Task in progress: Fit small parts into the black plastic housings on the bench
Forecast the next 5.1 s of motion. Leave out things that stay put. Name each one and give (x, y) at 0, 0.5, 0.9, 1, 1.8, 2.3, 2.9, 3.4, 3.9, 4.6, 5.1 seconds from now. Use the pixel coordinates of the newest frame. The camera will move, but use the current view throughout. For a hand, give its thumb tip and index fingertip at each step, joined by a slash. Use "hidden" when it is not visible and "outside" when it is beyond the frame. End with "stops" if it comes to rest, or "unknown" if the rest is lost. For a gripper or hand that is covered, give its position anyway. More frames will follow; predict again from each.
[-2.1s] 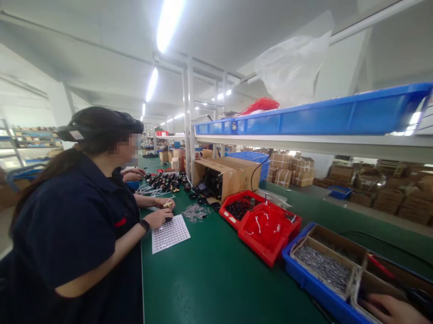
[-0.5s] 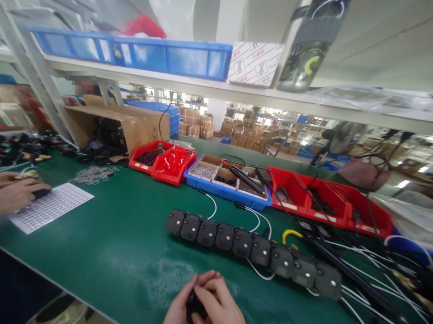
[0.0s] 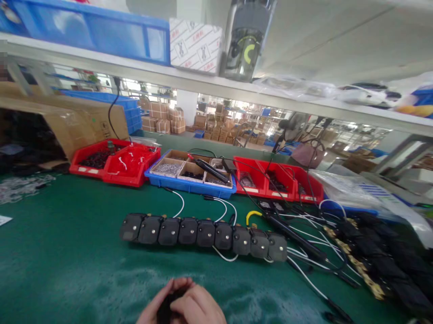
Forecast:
handful of small black plastic parts: (173, 307) (192, 301) hidden hidden hidden hidden hidden hidden hidden hidden hidden
small black plastic insert: hidden hidden (280, 250) (277, 247) (271, 231) (269, 232) hidden hidden hidden hidden hidden

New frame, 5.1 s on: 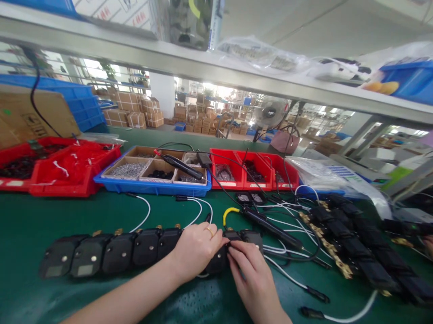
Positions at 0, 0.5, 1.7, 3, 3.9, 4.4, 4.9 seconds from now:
left hand: (226, 239)/(219, 240) (222, 233)/(210, 237) (222, 247)/(225, 238) (227, 206)/(220, 238) (205, 256)/(201, 244) stops
right hand: (235, 256)/(225, 251) (227, 263)/(222, 255) (232, 253)/(224, 249) (209, 237)/(204, 232) (202, 252)/(204, 259) (201, 251)/(207, 261) (207, 254)/(202, 254)

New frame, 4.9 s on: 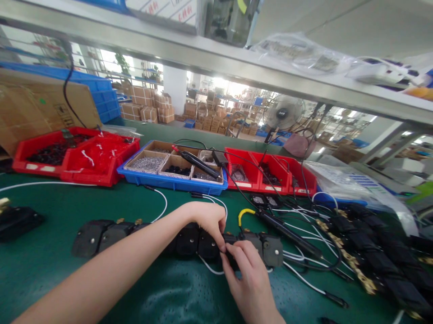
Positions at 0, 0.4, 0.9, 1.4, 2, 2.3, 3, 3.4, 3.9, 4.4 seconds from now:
left hand: (223, 254)/(217, 242) (222, 254)/(218, 242) (242, 199)/(234, 235) (230, 204)/(218, 239) (200, 247)/(203, 232) (202, 246)/(201, 234) (205, 243)/(203, 233) (204, 244)/(202, 234) (205, 245)/(202, 234) (209, 198)/(206, 230)
right hand: (228, 252)/(223, 251) (227, 250)/(222, 254) (232, 243)/(230, 231) (217, 237)/(215, 243) (208, 239)/(205, 245) (210, 237)/(205, 244) (207, 242)/(202, 244) (207, 242)/(203, 244) (206, 244)/(204, 239) (194, 233)/(187, 226)

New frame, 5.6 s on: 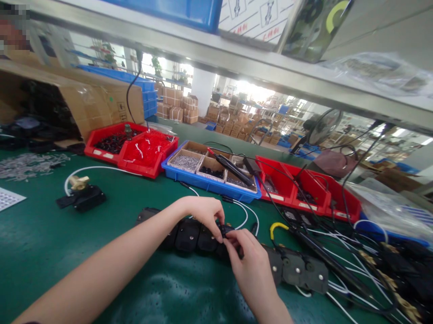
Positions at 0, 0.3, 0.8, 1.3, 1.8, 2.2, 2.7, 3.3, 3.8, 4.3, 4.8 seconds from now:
left hand: (221, 246)/(221, 232) (223, 241)/(220, 232) (222, 244)/(220, 232) (223, 239)/(221, 232) (224, 244)/(219, 232) (236, 193)/(233, 222) (229, 203)/(217, 232) (200, 238)/(202, 228) (197, 244)/(198, 232) (203, 235)/(204, 228) (205, 237)/(203, 229)
right hand: (229, 238)/(223, 242) (230, 243)/(221, 238) (227, 241)/(222, 243) (227, 242)/(222, 245) (227, 242)/(222, 243) (229, 228)/(224, 218) (213, 229)/(206, 230) (209, 240)/(202, 235) (210, 235)/(205, 230) (208, 232)/(204, 234) (207, 234)/(204, 238)

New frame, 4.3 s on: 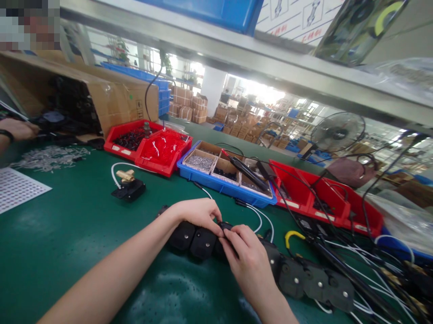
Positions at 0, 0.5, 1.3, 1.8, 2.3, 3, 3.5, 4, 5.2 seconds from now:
left hand: (220, 237)/(219, 230) (221, 240)/(218, 231) (222, 238)/(219, 232) (223, 227)/(219, 232) (221, 237)/(219, 231) (242, 190)/(231, 218) (197, 232)/(201, 224) (199, 240)/(199, 230) (216, 181)/(210, 214)
right hand: (227, 235)/(222, 236) (225, 237)/(222, 241) (226, 237)/(222, 235) (225, 238)/(221, 236) (224, 237)/(221, 237) (214, 216)/(210, 217) (207, 239)/(201, 247) (206, 234)/(202, 240) (197, 211)/(193, 212)

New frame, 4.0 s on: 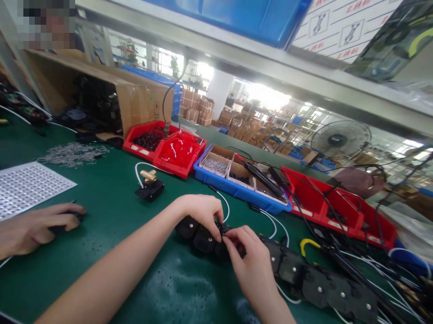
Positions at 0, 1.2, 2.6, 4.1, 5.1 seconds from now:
left hand: (222, 242)/(219, 232) (249, 185)/(237, 217) (208, 223)/(206, 226) (204, 239)/(203, 228) (206, 238)/(203, 229)
right hand: (229, 237)/(225, 242) (224, 213)/(220, 214) (207, 232)/(202, 237) (207, 238)/(203, 236) (208, 237)/(205, 239)

